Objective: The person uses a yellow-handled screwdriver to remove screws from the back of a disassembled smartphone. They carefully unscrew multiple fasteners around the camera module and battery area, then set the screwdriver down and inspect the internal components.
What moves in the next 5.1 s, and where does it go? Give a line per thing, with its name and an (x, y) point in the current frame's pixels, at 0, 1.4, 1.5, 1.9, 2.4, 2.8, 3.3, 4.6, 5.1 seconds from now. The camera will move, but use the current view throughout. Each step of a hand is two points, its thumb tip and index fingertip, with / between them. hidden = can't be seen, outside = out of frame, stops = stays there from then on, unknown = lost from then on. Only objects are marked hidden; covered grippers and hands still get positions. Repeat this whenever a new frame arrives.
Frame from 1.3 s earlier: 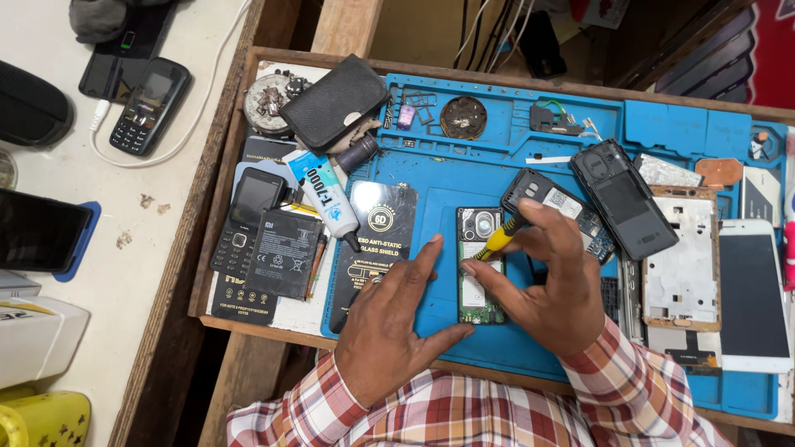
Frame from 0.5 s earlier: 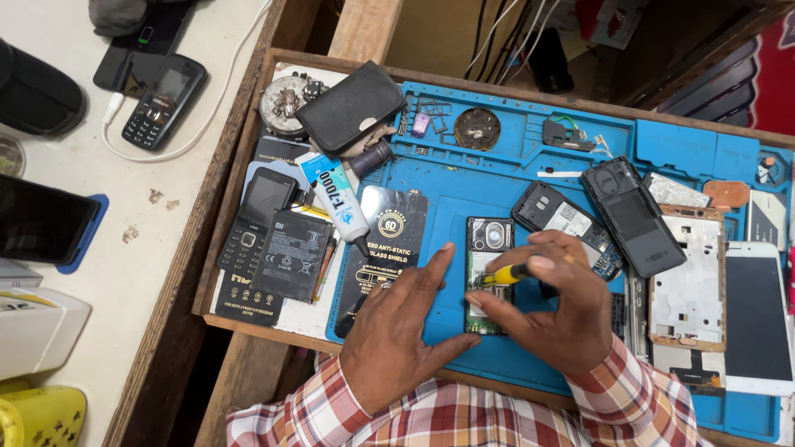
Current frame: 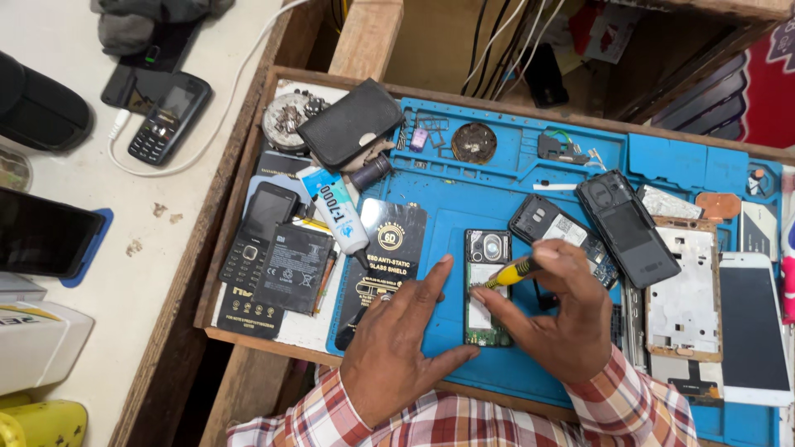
yellow-handled screwdriver: (511, 273) (504, 276) (527, 270) (612, 236) (642, 238) (554, 260) (542, 260) (553, 282) (544, 281)
left hand: (472, 358)/(443, 254) (475, 362)/(440, 257) (474, 362)/(440, 257) (446, 340)/(481, 283) (448, 292)/(482, 248) (470, 307)/(464, 243) (468, 307)/(459, 249) (462, 285)/(469, 232) (465, 283)/(468, 229)
right hand: (484, 297)/(538, 251) (483, 299)/(539, 252) (502, 289)/(575, 240) (570, 258)/(682, 203) (592, 256)/(714, 206) (525, 279)/(598, 219) (515, 283)/(579, 221) (527, 297)/(597, 259) (525, 297)/(587, 260)

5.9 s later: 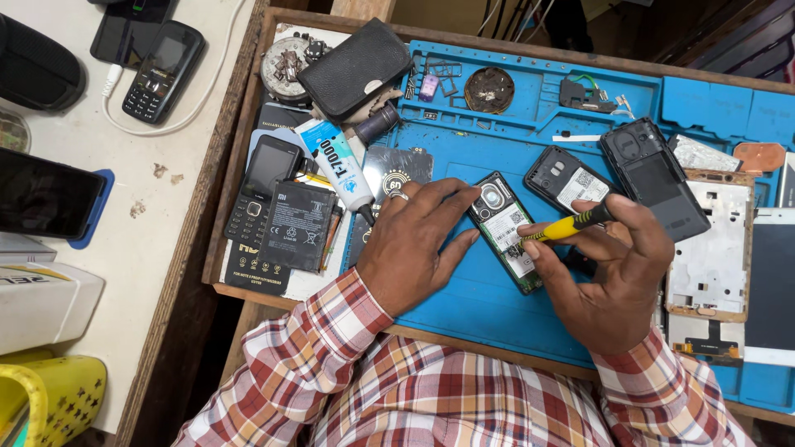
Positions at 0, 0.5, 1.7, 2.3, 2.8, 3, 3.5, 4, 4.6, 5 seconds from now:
yellow-handled screwdriver: (560, 228) (551, 235) (550, 231) (553, 224) (554, 223) (544, 229) (547, 223) (546, 227) (552, 225) (554, 220)
right hand: (537, 245)/(606, 199) (529, 254)/(599, 215) (519, 254)/(582, 208) (522, 247)/(591, 198) (523, 246)/(593, 193) (523, 248)/(583, 197) (518, 250)/(580, 194) (513, 251)/(575, 199) (519, 247)/(589, 196) (520, 242)/(597, 188)

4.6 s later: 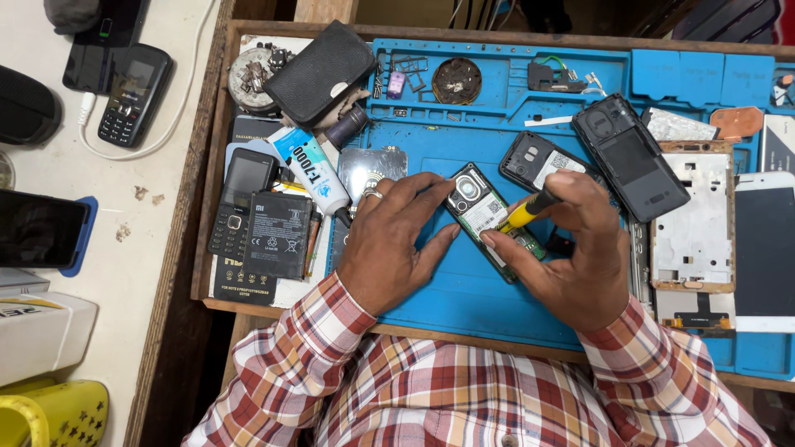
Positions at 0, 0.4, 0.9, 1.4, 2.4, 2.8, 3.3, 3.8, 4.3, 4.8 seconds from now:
yellow-handled screwdriver: (523, 214) (524, 209) (528, 206) (509, 218) (524, 212) (529, 208) (512, 227) (504, 234) (511, 237) (502, 251)
left hand: (452, 231)/(448, 181) (453, 230)/(449, 181) (456, 231)/(452, 182) (454, 230)/(450, 182) (457, 230)/(450, 180) (457, 230)/(452, 181) (454, 230)/(450, 180) (452, 233)/(448, 183) (450, 230)/(455, 186) (489, 267)/(504, 234)
right hand: (495, 239)/(554, 182) (494, 233)/(560, 173) (495, 233)/(564, 166) (497, 242)/(534, 187) (502, 236)/(558, 177) (500, 234)/(566, 171) (484, 246)/(536, 204) (477, 246)/(522, 216) (473, 266)/(529, 220) (454, 332)/(511, 241)

